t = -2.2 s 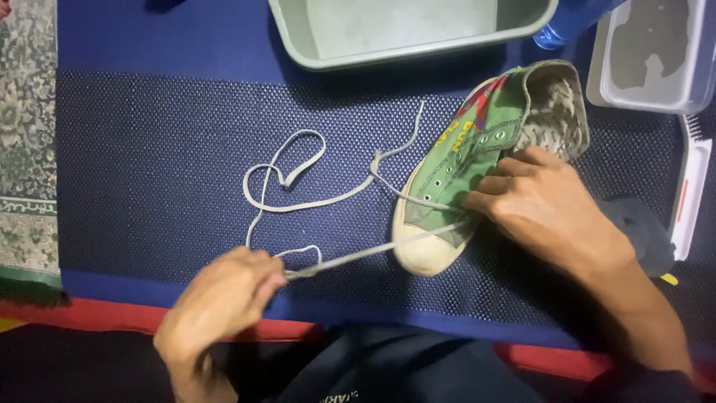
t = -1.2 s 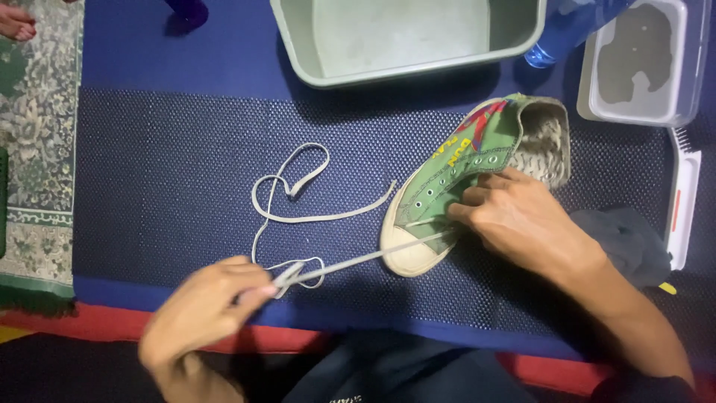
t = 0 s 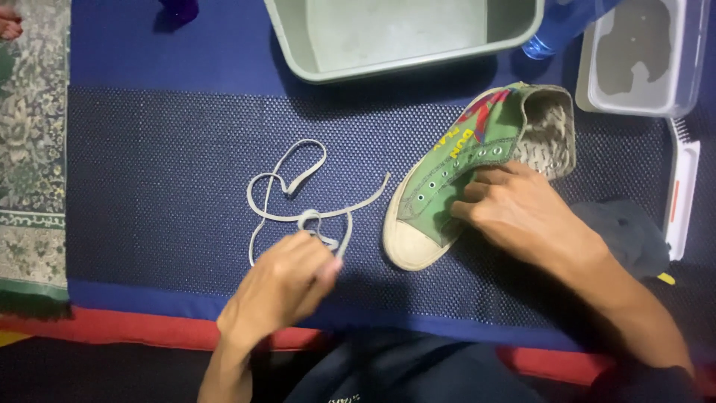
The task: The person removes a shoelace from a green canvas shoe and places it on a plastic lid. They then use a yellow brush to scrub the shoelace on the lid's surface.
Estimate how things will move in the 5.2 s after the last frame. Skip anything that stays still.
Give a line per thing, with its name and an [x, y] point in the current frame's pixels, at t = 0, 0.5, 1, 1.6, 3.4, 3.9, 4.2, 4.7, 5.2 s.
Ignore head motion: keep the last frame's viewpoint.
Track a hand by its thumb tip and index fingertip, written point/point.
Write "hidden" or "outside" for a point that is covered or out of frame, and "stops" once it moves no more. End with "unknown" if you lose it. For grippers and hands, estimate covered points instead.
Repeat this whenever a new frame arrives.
green canvas shoe: [472, 168] [483, 166] [477, 167] [477, 167] [477, 167] [477, 167] [477, 167] [477, 167] [507, 179]
white shoelace: [277, 217] [277, 218] [276, 211] [334, 189] [442, 200] [436, 228] [419, 203] [505, 201] [480, 214]
left hand: [339, 263]/[315, 278] [388, 210]/[358, 202] [389, 209]/[394, 212] [388, 211]/[421, 196] [364, 254]/[358, 169] [435, 232]/[442, 224] [356, 179]/[379, 171] [449, 209]/[446, 194] [479, 177]/[449, 194]
right hand: [465, 215]/[465, 213] [482, 225]/[466, 211] [424, 214]/[405, 183] [511, 196]/[492, 153] [587, 249]/[534, 232] [466, 303]/[438, 111] [478, 234]/[464, 218] [538, 151]/[593, 160] [536, 155]/[533, 188]

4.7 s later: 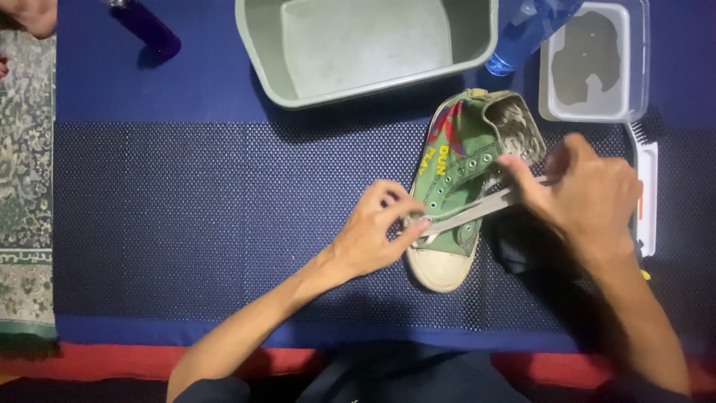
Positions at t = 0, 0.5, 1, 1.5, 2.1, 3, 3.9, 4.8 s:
green canvas shoe: [463, 179] [459, 191] [438, 232] [133, 226] [90, 232] [98, 230] stops
white shoelace: [475, 210] [453, 224] [454, 275] [446, 251] [452, 243] [512, 205] [507, 325] [399, 141]
gray-green plastic tub: [367, 45] [367, 45] [367, 45] [367, 45] [367, 45] [397, 112] [413, 205] [405, 219]
left hand: [422, 222]/[420, 207] [448, 190]/[423, 207] [414, 222]/[412, 199] [108, 234]/[113, 235] [17, 215]/outside [296, 179]/[335, 173] [337, 139]/[329, 134] [369, 220]/[359, 214]
right hand: [502, 162]/[554, 167] [499, 166]/[500, 197] [499, 203]/[490, 209] [488, 217]/[491, 223] [495, 196]/[493, 206] [547, 219]/[564, 197] [612, 363]/[612, 362] [469, 63]/[414, 38]

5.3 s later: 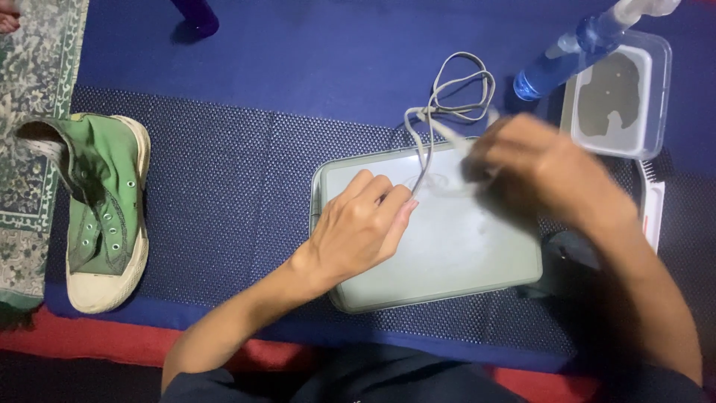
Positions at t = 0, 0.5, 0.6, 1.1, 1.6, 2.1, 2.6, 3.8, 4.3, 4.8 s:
white shoelace: [439, 118] [464, 110] [480, 113] [522, 112] [527, 112] [519, 112] [515, 114] [506, 109] stops
dark gray cloth: [571, 266] [571, 266] [571, 266] [571, 266] [611, 266] [616, 196] [594, 205] [622, 187] [629, 193] [629, 193]
yellow brush: hidden hidden hidden hidden hidden [620, 297] [595, 292] [571, 228] stops
blue spray bottle: [571, 54] [571, 54] [571, 54] [571, 54] [571, 54] [571, 54] [571, 54] [571, 54] [637, 116] outside
left hand: [411, 204]/[399, 206] [427, 224]/[427, 218] [396, 233]/[440, 213] [428, 226]/[450, 220] [434, 232]/[450, 220] [430, 234]/[448, 224] [423, 239]/[443, 230] [427, 249]/[435, 244] [438, 245]/[430, 241] [438, 243]/[432, 241]
right hand: [494, 178]/[471, 150] [506, 170]/[500, 155] [558, 161]/[558, 156] [673, 252]/[714, 236] [623, 299]/[618, 273] [643, 225]/[658, 180] [606, 317]/[598, 297] [596, 235]/[606, 205] unknown

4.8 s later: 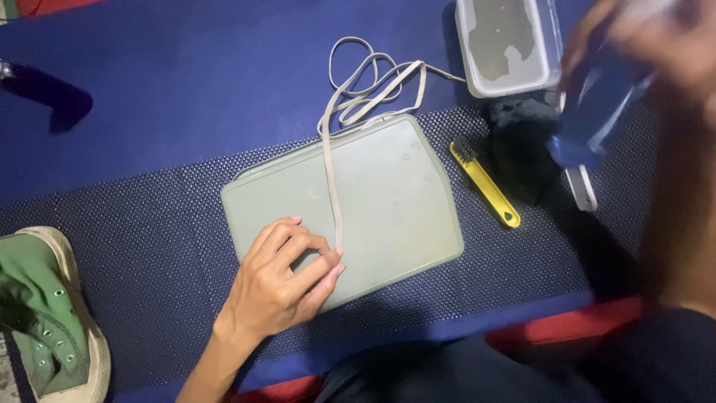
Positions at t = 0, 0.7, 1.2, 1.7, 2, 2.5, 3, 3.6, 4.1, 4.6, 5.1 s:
white shoelace: [358, 101] [354, 102] [356, 101] [341, 109] [336, 108] [339, 106] [336, 108] [308, 115] [297, 121] [308, 120] [312, 118]
yellow brush: [486, 185] [486, 185] [486, 185] [486, 185] [471, 180] [536, 63] outside [350, 209] [327, 200] [337, 208] [358, 184]
blue spray bottle: [599, 106] [563, 177] [507, 112] [455, 51] [425, 16] stops
left hand: [338, 261]/[332, 261] [337, 262]/[331, 262] [335, 263]/[332, 262] [323, 266]/[322, 265] [325, 267]/[318, 261] [325, 265]/[317, 263] [321, 265]/[319, 258] [309, 265]/[307, 259] [299, 264]/[297, 268] [303, 265]/[303, 265] [318, 263]/[306, 254]
right hand: [608, 28]/[582, 52] [491, 164]/[522, 165] unknown

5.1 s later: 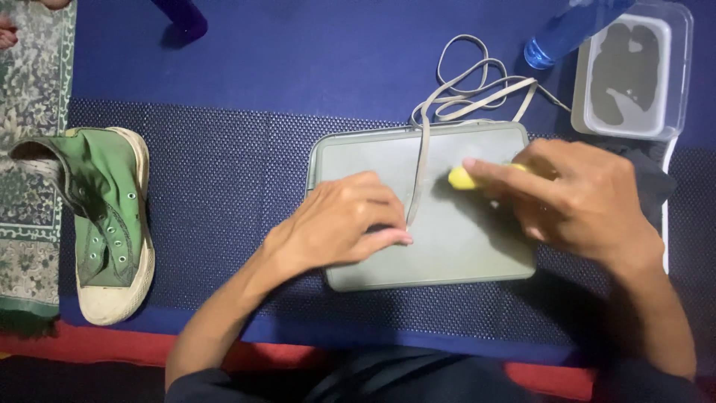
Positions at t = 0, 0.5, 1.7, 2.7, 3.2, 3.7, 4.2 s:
white shoelace: [456, 98] [456, 102] [473, 104] [479, 105] [484, 104] stops
yellow brush: [492, 175] [524, 174] [486, 229] [495, 224] [499, 221] stops
left hand: [411, 240]/[399, 229] [425, 252]/[463, 175] [442, 268]/[478, 159] [444, 271]/[479, 169] stops
right hand: [498, 174]/[466, 165] [544, 182]/[518, 160] [498, 231]/[463, 218] [498, 235]/[465, 222] [494, 234]/[466, 219] [498, 236]/[468, 220] [503, 235]/[471, 216]

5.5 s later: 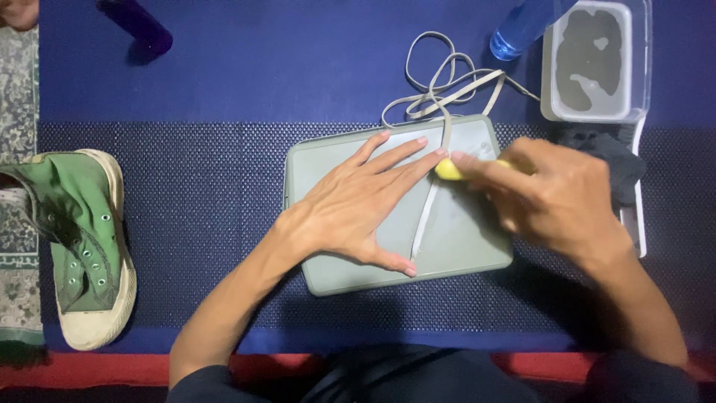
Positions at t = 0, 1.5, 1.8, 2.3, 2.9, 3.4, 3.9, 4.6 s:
yellow brush: [481, 169] [451, 256] [456, 238] [465, 207] [453, 238] [460, 216] [463, 205] [467, 190]
left hand: [417, 278]/[442, 157] [412, 285]/[439, 159] stops
right hand: [475, 183]/[452, 176] [461, 260]/[430, 248] [453, 264]/[422, 242] [462, 238]/[435, 217] [466, 237]/[433, 218] [467, 219]/[439, 199] [467, 218]/[437, 194] [470, 205]/[447, 186]

